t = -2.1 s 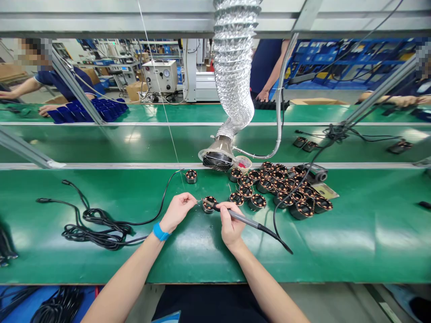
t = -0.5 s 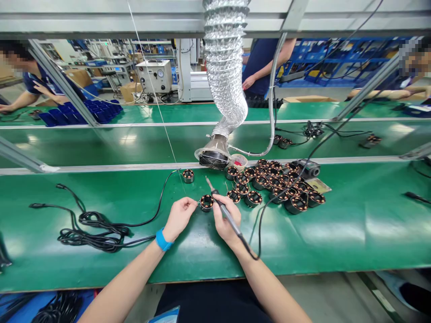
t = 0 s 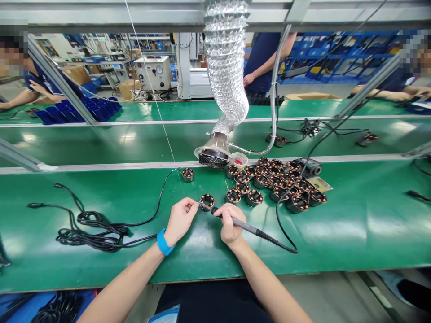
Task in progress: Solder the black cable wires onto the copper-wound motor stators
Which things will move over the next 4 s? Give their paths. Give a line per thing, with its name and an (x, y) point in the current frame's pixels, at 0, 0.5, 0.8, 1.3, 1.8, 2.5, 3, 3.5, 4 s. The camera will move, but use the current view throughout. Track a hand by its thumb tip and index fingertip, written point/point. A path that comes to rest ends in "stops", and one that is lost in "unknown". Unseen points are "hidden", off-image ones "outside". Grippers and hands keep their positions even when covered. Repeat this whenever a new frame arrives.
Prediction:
soldering iron: (237, 222) (240, 221) (240, 220) (220, 209) (214, 207) (215, 205) (239, 219) stops
right hand: (226, 210)/(215, 217) (230, 208)/(218, 214) (229, 208)/(218, 214) (214, 202)/(209, 194) (208, 202)/(204, 190) (206, 200)/(206, 187) (224, 207)/(215, 210) (221, 206)/(211, 211) (227, 206)/(216, 209)

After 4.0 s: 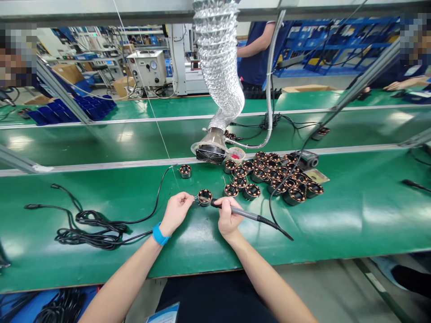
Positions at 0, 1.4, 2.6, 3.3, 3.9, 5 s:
soldering iron: (236, 211) (209, 203) (206, 207) (208, 206) (213, 204) (217, 203)
right hand: (224, 201)/(214, 204) (203, 199)/(198, 188) (201, 204)/(195, 195) (203, 205)/(197, 194) (205, 201)/(203, 192) (209, 198)/(208, 190)

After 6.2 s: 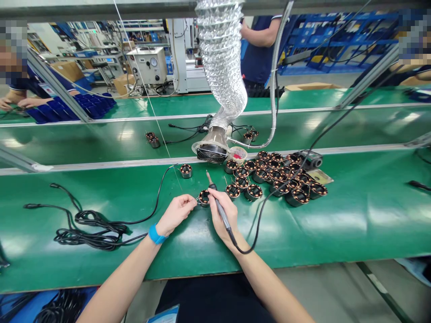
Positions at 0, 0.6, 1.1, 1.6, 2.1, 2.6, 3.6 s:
soldering iron: (220, 208) (212, 203) (221, 206) (237, 220) (235, 221) (239, 218) (240, 218)
right hand: (213, 200)/(208, 191) (208, 203)/(203, 187) (215, 203)/(211, 190) (224, 210)/(217, 210) (221, 212)/(214, 213) (228, 211)/(220, 209) (228, 210)/(220, 208)

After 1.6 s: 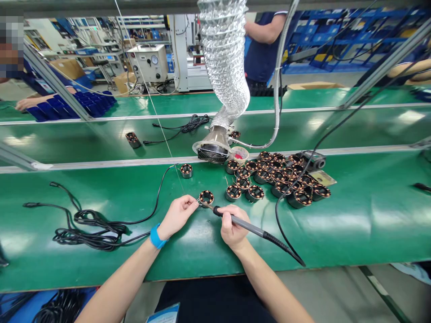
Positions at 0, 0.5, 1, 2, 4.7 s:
soldering iron: (238, 222) (235, 223) (240, 220) (241, 220) (266, 251)
pair of copper-wound stators: (133, 140) (133, 140) (133, 140) (133, 140) (176, 230)
left hand: (201, 202)/(198, 208) (201, 202)/(197, 207) (201, 202)/(197, 207) (199, 201)/(197, 207) (173, 250)/(184, 227)
right hand: (225, 212)/(218, 212) (221, 213)/(215, 214) (229, 212)/(221, 210) (229, 211)/(221, 209) (255, 238)/(252, 227)

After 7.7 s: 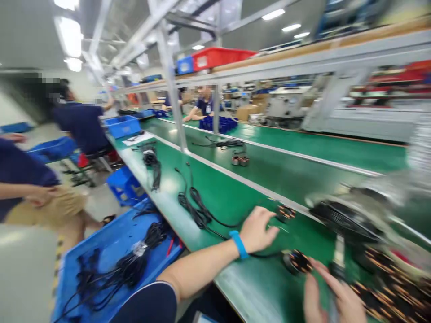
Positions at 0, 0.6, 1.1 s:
soldering iron: (337, 283) outside outside
copper-wound motor stator: (298, 262) (318, 274) (309, 270)
left hand: (279, 233)/(278, 217) (292, 244)/(296, 249) (316, 293)/(307, 263)
right hand: (304, 265)/(305, 255) (349, 305)/(361, 296) (363, 317)/(386, 314)

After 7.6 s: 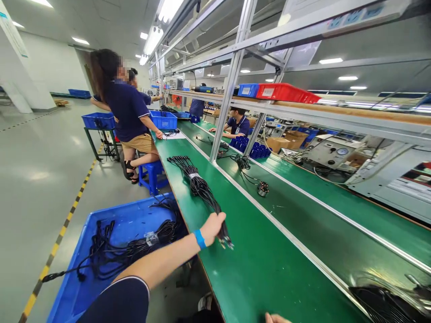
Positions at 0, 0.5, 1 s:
tied bundle of black cables: (200, 188) (242, 258) (264, 293)

